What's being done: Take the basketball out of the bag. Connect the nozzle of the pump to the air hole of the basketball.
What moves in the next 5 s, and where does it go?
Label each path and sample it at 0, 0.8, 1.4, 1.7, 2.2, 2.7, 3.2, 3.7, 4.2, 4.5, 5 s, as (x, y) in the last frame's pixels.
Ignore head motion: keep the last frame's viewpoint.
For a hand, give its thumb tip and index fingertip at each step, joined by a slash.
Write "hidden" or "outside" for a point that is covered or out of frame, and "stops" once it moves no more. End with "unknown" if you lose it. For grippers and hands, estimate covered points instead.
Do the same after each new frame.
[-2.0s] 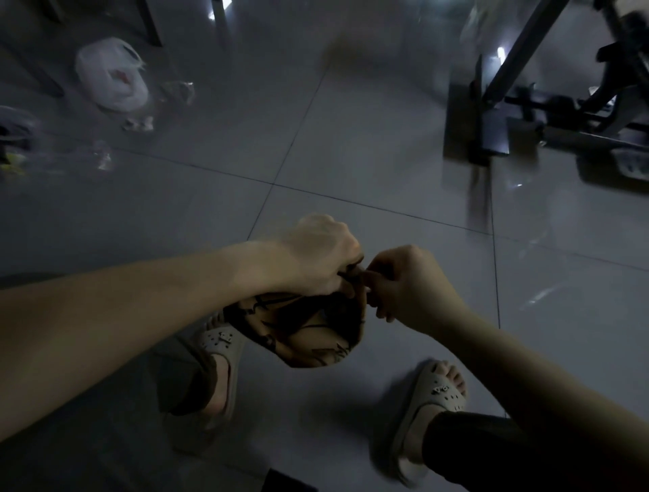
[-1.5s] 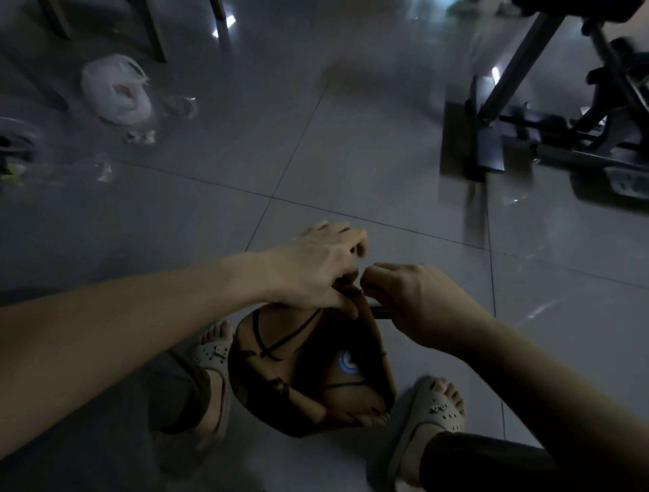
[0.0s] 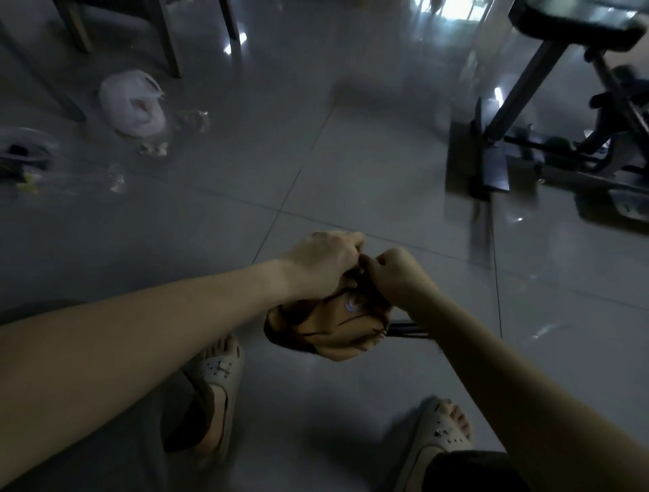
deflated brown basketball: (330, 317) (377, 300) (384, 329) (379, 355) (301, 353) (289, 367) (288, 370) (298, 379) stops
black hand pump with hose: (406, 330) (406, 330) (406, 330) (406, 330) (406, 330) (392, 322) (405, 326) (387, 324) (404, 352) (420, 359) (464, 319)
left hand: (358, 272)/(348, 266) (376, 250)/(389, 214) (391, 237)/(397, 205) (387, 253)/(392, 226) (330, 308)/(332, 300) (318, 326)/(323, 319) (315, 306)/(317, 301) (385, 290)/(371, 303) (410, 327)/(403, 334) (385, 326)/(381, 331) (422, 279)/(421, 284)
right hand: (363, 257)/(374, 284) (401, 268)/(398, 257) (411, 245)/(406, 252) (407, 259)/(403, 266) (340, 323)/(334, 321) (361, 338)/(358, 331) (369, 331)/(366, 321) (384, 319)/(384, 307) (402, 341)/(410, 344) (443, 345)/(445, 344) (468, 306)/(484, 315)

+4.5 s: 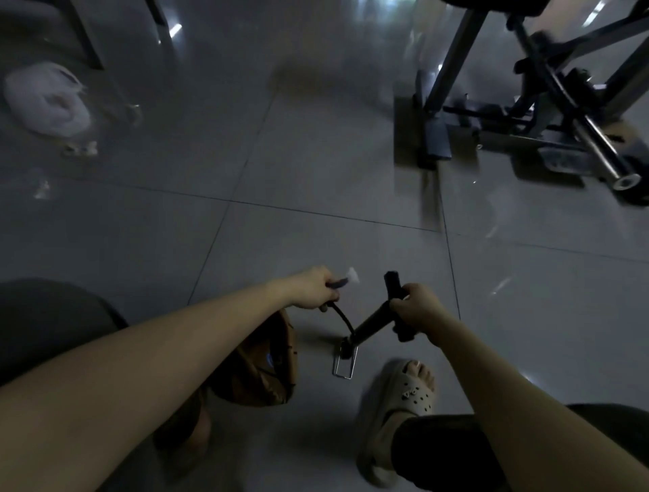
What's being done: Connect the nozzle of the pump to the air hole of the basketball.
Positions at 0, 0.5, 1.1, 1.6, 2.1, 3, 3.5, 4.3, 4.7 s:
black hand pump with hose: (375, 321) (409, 275) (338, 282) (335, 248) (344, 252) (345, 331) (358, 346) (361, 369) (388, 341)
left hand: (339, 294)/(336, 300) (366, 241)/(366, 248) (371, 263)/(366, 238) (346, 185)/(359, 168) (355, 191)/(361, 180) (368, 308)/(372, 298) (375, 307)/(374, 306) (311, 296)/(316, 293) (287, 283)/(279, 279)
right hand: (394, 303)/(397, 302) (410, 262)/(426, 268) (361, 288)/(347, 279) (392, 285)/(379, 302) (405, 299)/(405, 286) (380, 355)/(381, 352) (351, 347)/(367, 353) (310, 299)/(317, 296) (287, 300)/(296, 275)

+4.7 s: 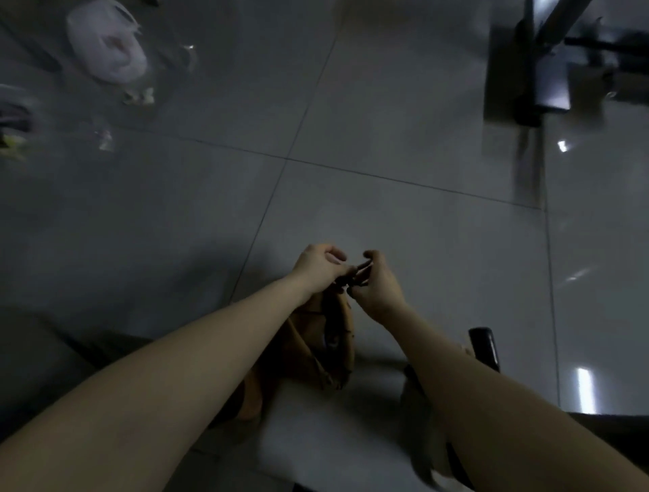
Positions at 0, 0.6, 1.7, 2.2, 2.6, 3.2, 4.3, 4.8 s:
deflated brown basketball: (309, 337) (307, 315) (305, 323) (307, 326) (310, 324) (313, 328) (316, 333) (319, 334)
black hand pump with hose: (477, 353) (492, 353) (423, 368) (423, 370) (450, 374) (441, 374) stops
left hand: (354, 266)/(344, 259) (333, 296)/(336, 273) (338, 291)/(332, 285) (339, 293)/(343, 275) (340, 294)/(355, 265) (339, 290)/(348, 274) (338, 297)/(347, 268) (336, 295)/(344, 272)
right hand: (353, 286)/(363, 257) (368, 290)/(374, 277) (358, 287)/(358, 281) (354, 289)/(352, 281) (367, 300)/(374, 261) (360, 297)/(365, 260) (351, 289)/(360, 277) (358, 287)/(365, 285)

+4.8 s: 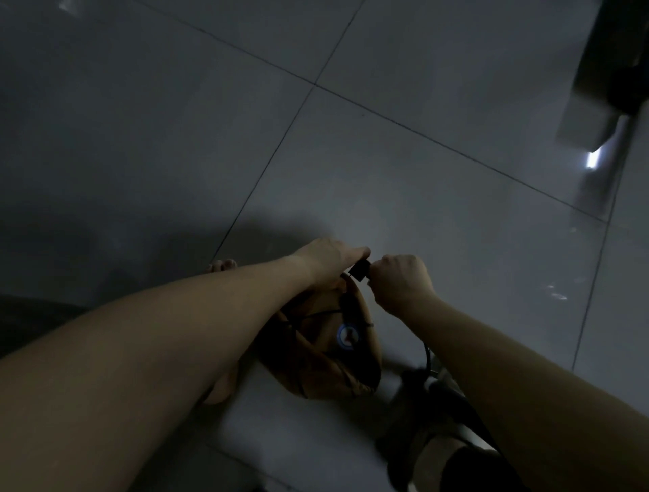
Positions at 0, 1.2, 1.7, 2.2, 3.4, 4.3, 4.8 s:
deflated brown basketball: (321, 337) (381, 457) (381, 457) (381, 457) (343, 304) (342, 311) (331, 306)
black hand pump with hose: (461, 411) (538, 453) outside (541, 437) (487, 389) (495, 395) (478, 386)
left hand: (347, 282)/(362, 256) (541, 428)/(606, 393) outside (531, 426)/(558, 401) (375, 251)/(370, 240) (373, 261)/(376, 247) (352, 257)/(353, 243)
right hand: (376, 278)/(384, 277) (574, 463)/(563, 442) outside (570, 450)/(567, 425) (394, 249)/(393, 243) (400, 243)/(384, 239) (371, 249)/(390, 229)

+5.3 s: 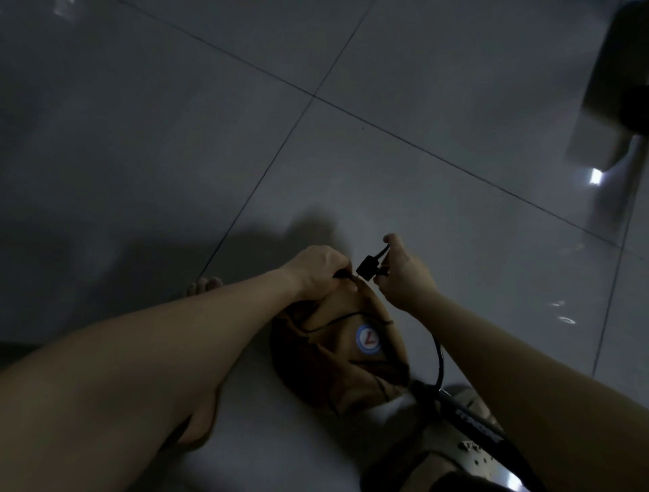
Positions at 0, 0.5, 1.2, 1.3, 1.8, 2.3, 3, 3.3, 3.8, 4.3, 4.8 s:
deflated brown basketball: (340, 345) (346, 345) (346, 343) (346, 344) (345, 344) (349, 347) (347, 347) (350, 355) outside stops
black hand pump with hose: (482, 432) (488, 437) (490, 436) (489, 437) (490, 437) (492, 438) (497, 443) (513, 453) (493, 443) outside (489, 436)
left hand: (357, 282)/(345, 280) (361, 284)/(353, 276) (361, 286)/(371, 247) (360, 288)/(373, 252) (361, 289)/(369, 261) (360, 291)/(367, 263) (360, 292)/(367, 260) (358, 295)/(368, 261) outside outside outside/(577, 468)
right hand: (380, 274)/(385, 238) (383, 274)/(371, 252) (386, 277)/(375, 238) (387, 278)/(375, 237) (385, 274)/(382, 245) (379, 267)/(383, 249) (391, 271)/(393, 269) (431, 295)/(446, 293) outside/(646, 446) outside outside

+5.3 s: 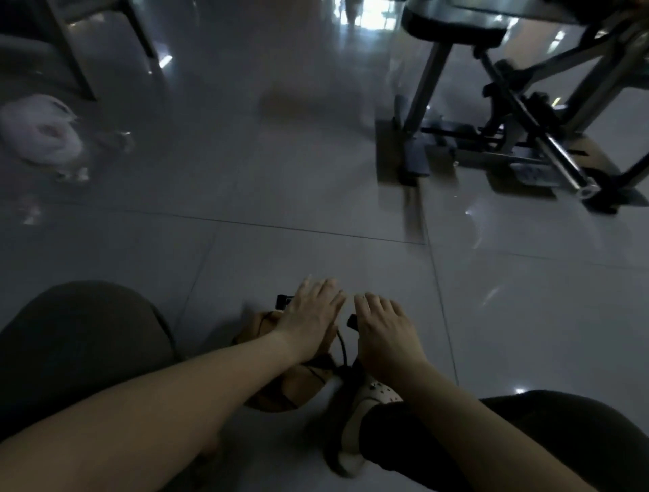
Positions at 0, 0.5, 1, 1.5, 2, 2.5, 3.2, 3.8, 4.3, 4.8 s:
deflated brown basketball: (289, 373) (274, 331) (283, 336) (284, 338) (280, 347) (274, 348) (280, 348) (286, 347) stops
black hand pump with hose: (357, 345) (372, 354) (364, 361) (365, 361) (368, 364) (370, 361) (375, 368) (372, 366) stops
left hand: (334, 318)/(342, 285) (276, 301)/(266, 298) (292, 307)/(284, 308) (289, 311)/(288, 310) (287, 319)/(285, 318) (278, 330)/(273, 321) (278, 317)/(272, 323) stops
right hand: (359, 332)/(357, 295) (297, 286)/(290, 281) (295, 303)/(285, 299) (294, 309)/(284, 302) (291, 313)/(285, 309) (279, 313)/(280, 311) (284, 309)/(284, 311) (286, 309)/(274, 302) stops

